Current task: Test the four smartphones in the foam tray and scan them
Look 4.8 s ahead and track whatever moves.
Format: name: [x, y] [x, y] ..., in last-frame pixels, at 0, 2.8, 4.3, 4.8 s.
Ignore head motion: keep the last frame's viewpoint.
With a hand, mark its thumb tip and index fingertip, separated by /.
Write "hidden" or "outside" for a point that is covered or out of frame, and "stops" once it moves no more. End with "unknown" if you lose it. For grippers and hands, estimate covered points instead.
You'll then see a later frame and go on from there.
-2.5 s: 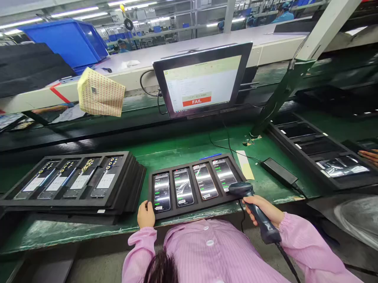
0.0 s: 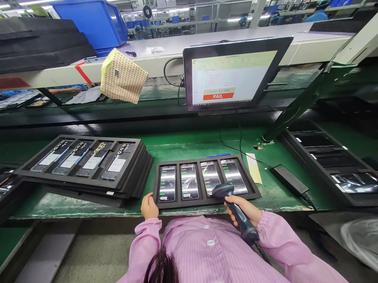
left hand: [150, 197]/[153, 194] [199, 108]/[184, 100] [202, 107]/[186, 105] [203, 104]/[186, 105]

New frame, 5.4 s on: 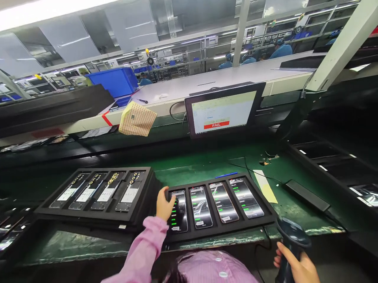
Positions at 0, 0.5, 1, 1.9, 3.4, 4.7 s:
handheld barcode scanner: [291, 248] [249, 260] [230, 248] hidden hidden [197, 230]
left hand: [173, 195]/[167, 189] [162, 224]/[162, 215] [162, 224]/[162, 216] stops
right hand: [270, 239]/[278, 242] [228, 236]/[227, 243] [214, 230]/[212, 239] unknown

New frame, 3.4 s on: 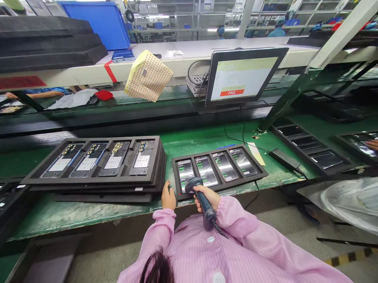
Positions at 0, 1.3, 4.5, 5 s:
handheld barcode scanner: hidden [205, 187] [262, 145] [262, 145]
black foam tray of face-down phones: [97, 160] [97, 160] [97, 160] [121, 163]

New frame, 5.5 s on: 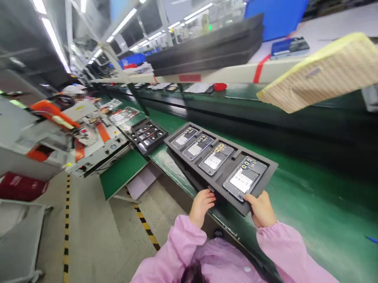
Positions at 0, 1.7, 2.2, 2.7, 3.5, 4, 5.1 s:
black foam tray of face-down phones: [217, 160] [283, 240] outside [350, 282] [344, 273] [341, 269] [353, 279]
smartphone with white label: [198, 147] [276, 238] [303, 268] [298, 248] [296, 243] stops
left hand: [206, 193]/[210, 192] [223, 226]/[217, 221] [242, 237]/[235, 238] [252, 225]/[250, 214] [253, 220]/[243, 203] [254, 219]/[248, 207] [252, 220]/[247, 216]

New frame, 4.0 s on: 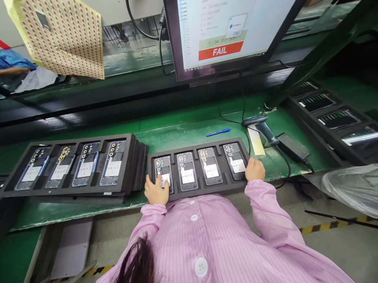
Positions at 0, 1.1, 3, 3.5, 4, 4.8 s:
black foam tray of face-down phones: hidden hidden outside hidden [60, 180] [81, 177]
blue-edged smartphone with white label: hidden hidden hidden hidden outside [31, 194]
smartphone with white label: [187, 171] [188, 170] [174, 186] stops
left hand: [165, 181]/[159, 176] [165, 182]/[162, 182] outside unknown
right hand: [252, 159]/[247, 159] [262, 164]/[252, 163] unknown

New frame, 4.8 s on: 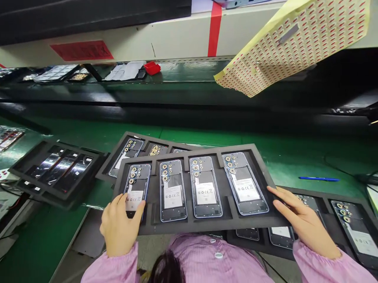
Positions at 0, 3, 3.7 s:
black foam tray of face-down phones: [192, 190] [204, 187] [204, 187]
blue-edged smartphone with white label: [136, 189] [248, 239] [275, 210]
smartphone with white label: [282, 234] [313, 220] outside
left hand: [138, 201]/[127, 193] [256, 267]/[240, 256] [282, 227]/[273, 206]
right hand: [273, 200]/[265, 188] [317, 218]/[303, 217] outside

